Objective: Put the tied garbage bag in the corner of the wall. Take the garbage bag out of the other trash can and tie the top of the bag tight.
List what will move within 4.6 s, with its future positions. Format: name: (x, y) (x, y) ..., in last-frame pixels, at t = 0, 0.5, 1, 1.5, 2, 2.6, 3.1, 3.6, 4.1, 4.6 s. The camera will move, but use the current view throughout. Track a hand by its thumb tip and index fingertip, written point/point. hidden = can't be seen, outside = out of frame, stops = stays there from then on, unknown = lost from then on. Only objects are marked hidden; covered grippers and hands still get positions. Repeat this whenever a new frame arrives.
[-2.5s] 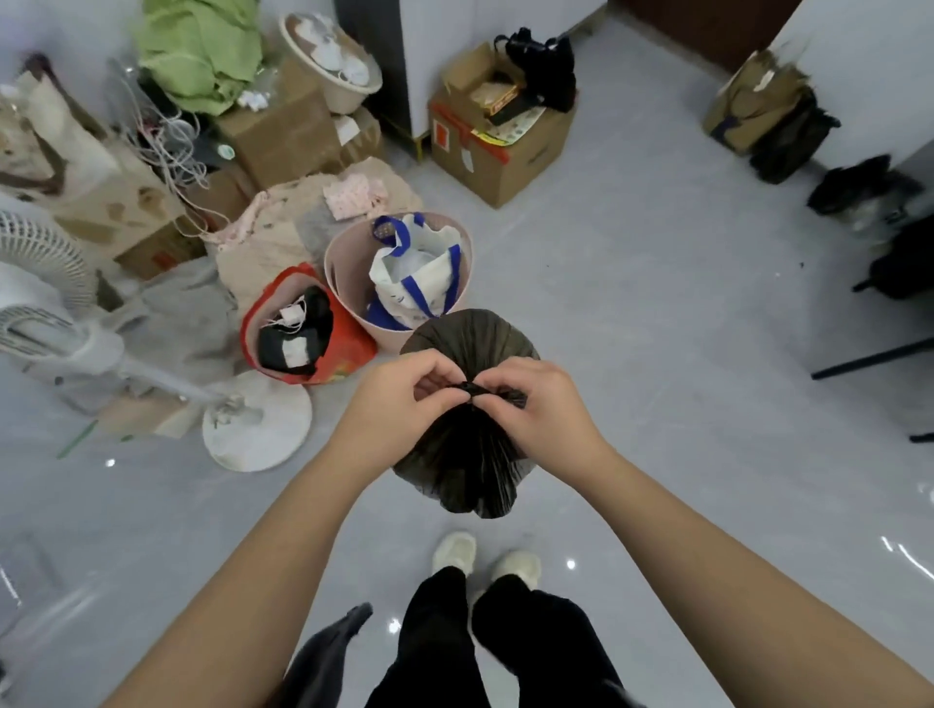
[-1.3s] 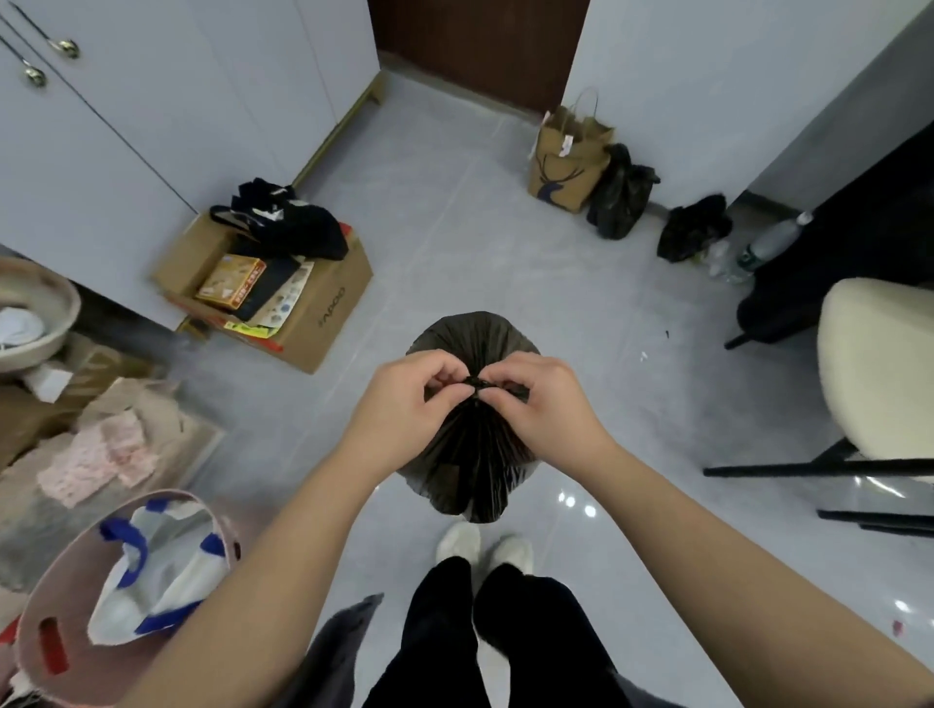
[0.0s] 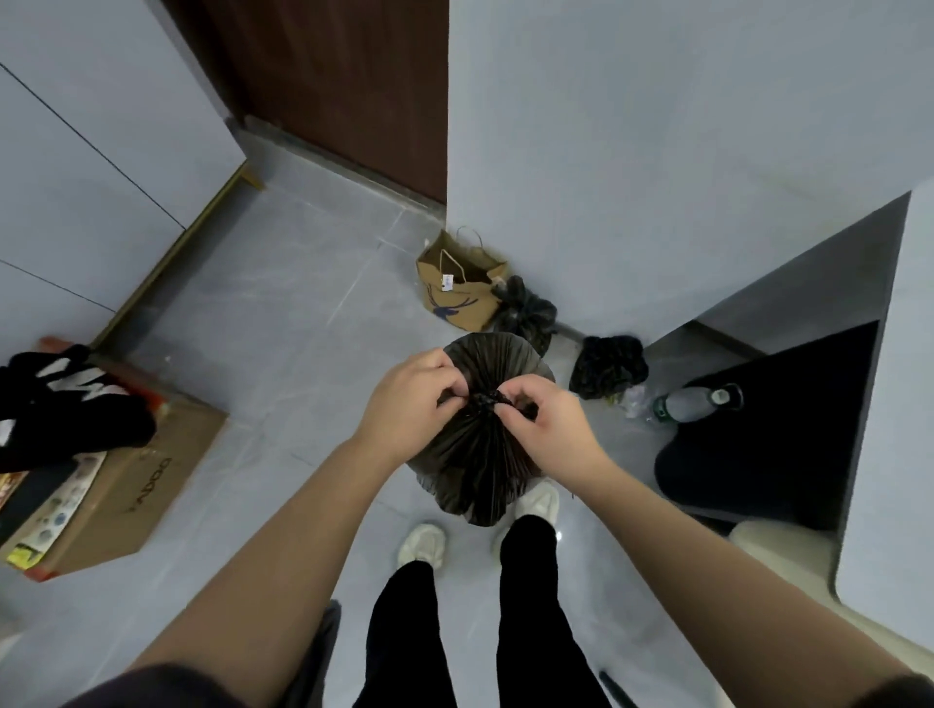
black garbage bag: (482, 432) (561, 382) (581, 379) (580, 368) (575, 370) stops
left hand: (460, 399)/(460, 395) (555, 354)/(558, 356) (575, 351)/(576, 355) (572, 339)/(572, 343) (562, 349)/(568, 343) (563, 349)/(562, 332) (519, 425)/(522, 419) (526, 559)/(533, 555) outside outside
right hand: (498, 407)/(499, 404) (581, 367)/(583, 369) (596, 361)/(597, 361) (592, 344)/(592, 343) (589, 352)/(589, 352) (584, 352)/(587, 345) (561, 432)/(558, 423) (570, 535)/(562, 523) outside outside

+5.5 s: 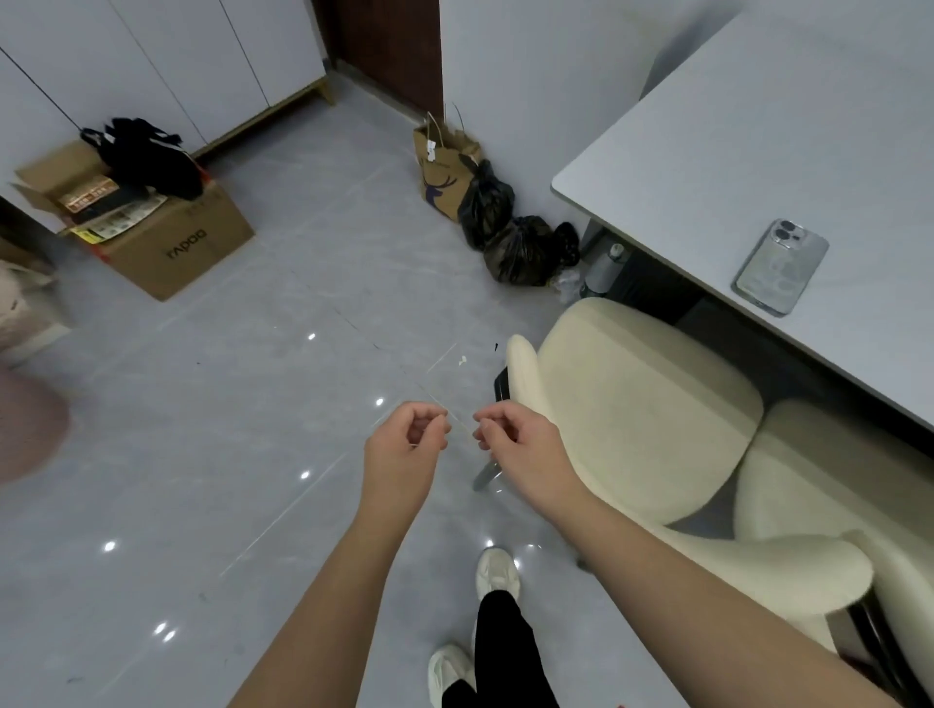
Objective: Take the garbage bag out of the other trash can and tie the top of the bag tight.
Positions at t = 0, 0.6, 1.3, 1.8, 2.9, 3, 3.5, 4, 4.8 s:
left hand: (439, 421)/(448, 416) (511, 583)/(526, 585) outside outside outside outside outside outside outside
right hand: (486, 422)/(474, 420) (557, 574)/(541, 572) outside outside outside outside outside outside outside

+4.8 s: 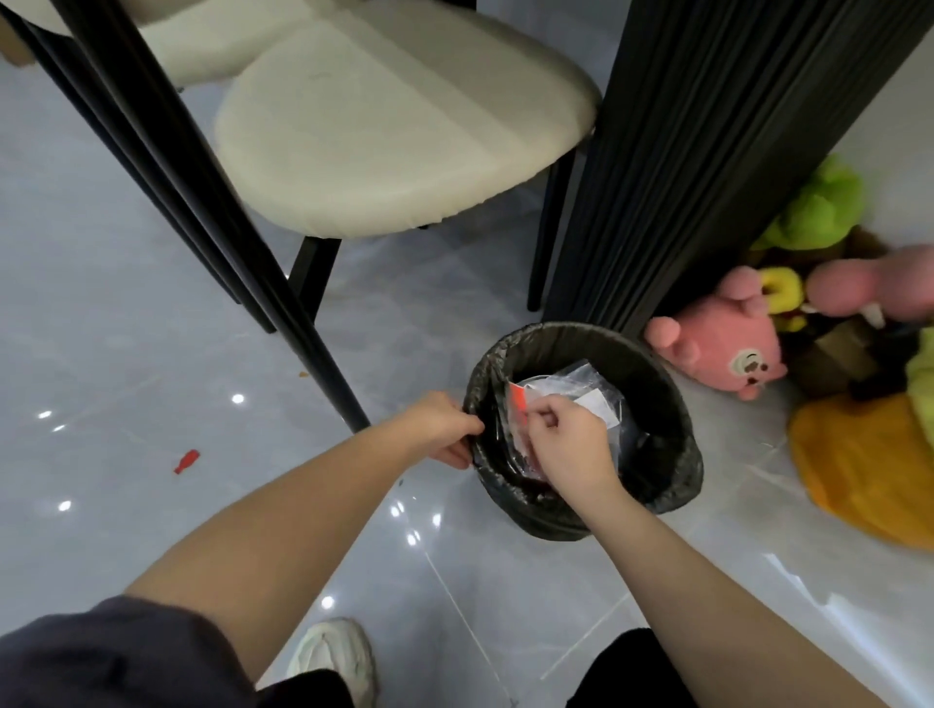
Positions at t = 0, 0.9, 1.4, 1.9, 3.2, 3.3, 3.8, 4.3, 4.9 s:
black garbage bag: (587, 429) (569, 424) (566, 426) (567, 432) (546, 427) (549, 421) (552, 423) (569, 455) (576, 440)
beige plastic trash can: (584, 435) (584, 435) (584, 435) (584, 435) (584, 435) (584, 435) (584, 435) (584, 435) (563, 446)
left hand: (482, 425)/(475, 433) (467, 423)/(468, 431) (458, 441)/(471, 450) (437, 443)/(452, 454) (504, 343)/(505, 337) (496, 333)/(515, 333) (495, 335)/(512, 329) (628, 433)/(630, 416) (629, 348)/(611, 370)
right hand: (536, 413)/(525, 417) (673, 416)/(689, 398) (659, 471)/(639, 479) (724, 460)/(716, 469) (645, 363)/(638, 345) (659, 366)/(659, 344) (704, 393)/(692, 399) (659, 405)/(631, 393) (678, 440)/(662, 434)

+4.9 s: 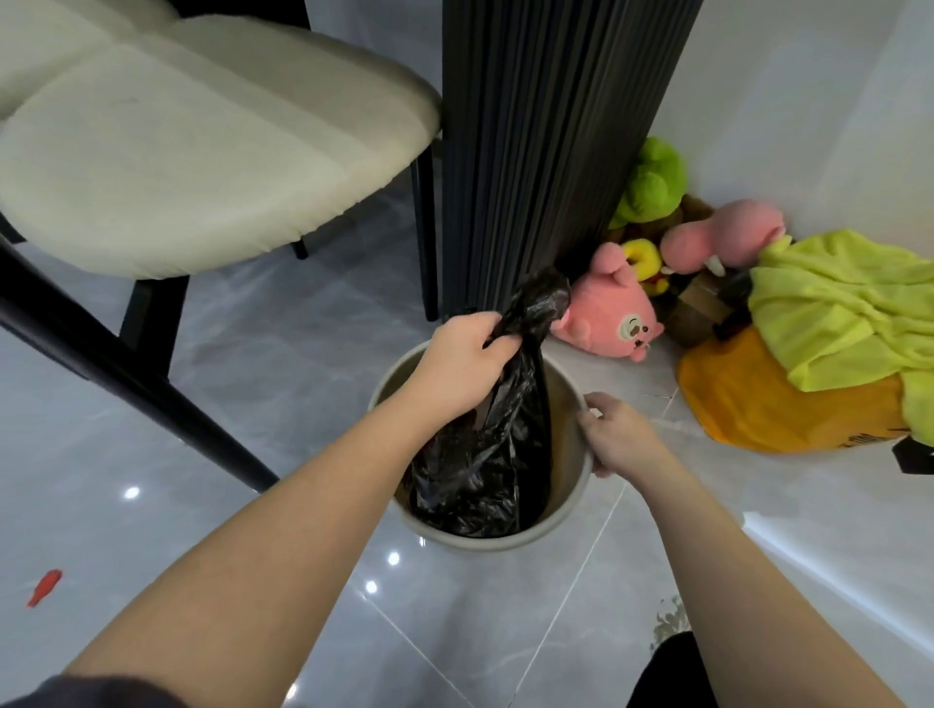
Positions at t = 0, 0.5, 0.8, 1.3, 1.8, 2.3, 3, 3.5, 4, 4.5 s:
black garbage bag: (489, 435) (451, 324) (343, 282) (353, 533) (356, 579) (342, 564) (343, 582) (327, 587) (365, 555) (366, 537)
beige plastic trash can: (485, 445) (511, 449) (532, 401) (536, 382) (533, 374) stops
left hand: (517, 332)/(504, 357) (443, 123)/(441, 164) outside/(331, 13) (346, 375)/(324, 404) (381, 474)/(373, 482) (340, 490)/(313, 452) (324, 473)/(337, 478) (333, 512)/(335, 451) (350, 544)/(326, 493) (319, 461)/(307, 469)
right hand: (585, 411)/(571, 409) (594, 409)/(583, 410) (611, 425)/(596, 420) (619, 400)/(650, 394) (397, 517)/(380, 475) (385, 464)/(372, 453) (384, 478)/(379, 441) (382, 463)/(404, 461) (401, 444)/(383, 454) (377, 474)/(370, 438)

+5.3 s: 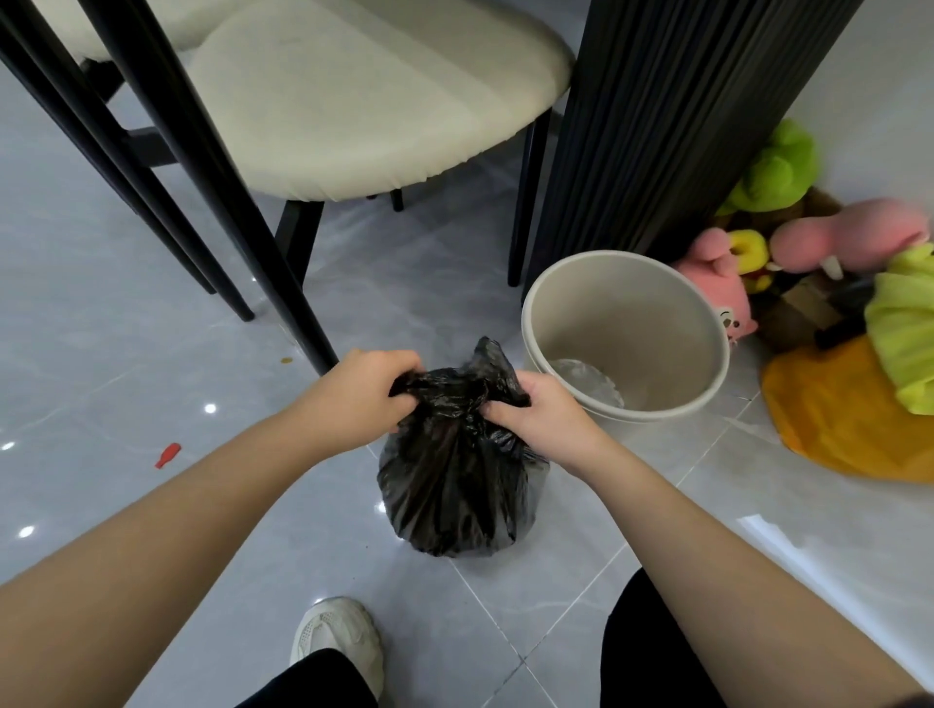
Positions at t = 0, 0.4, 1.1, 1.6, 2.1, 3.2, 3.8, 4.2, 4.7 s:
black garbage bag: (460, 464) (448, 481) (465, 454) (467, 465) (460, 459) (438, 480) (418, 470) (485, 482) (425, 435)
left hand: (406, 395)/(419, 396) (456, 397)/(470, 391) (485, 420)/(484, 389) (451, 414)/(458, 412) (493, 438)/(493, 407) (451, 440)/(469, 431) (425, 414)/(418, 382) (480, 450)/(481, 416) (415, 399)/(408, 391)
right hand: (476, 405)/(469, 396) (449, 424)/(446, 412) (477, 382)/(485, 393) (524, 386)/(504, 402) (535, 374)/(492, 379) (514, 413)/(507, 430) (467, 428)/(498, 420) (452, 398)/(485, 402) (453, 409)/(489, 418)

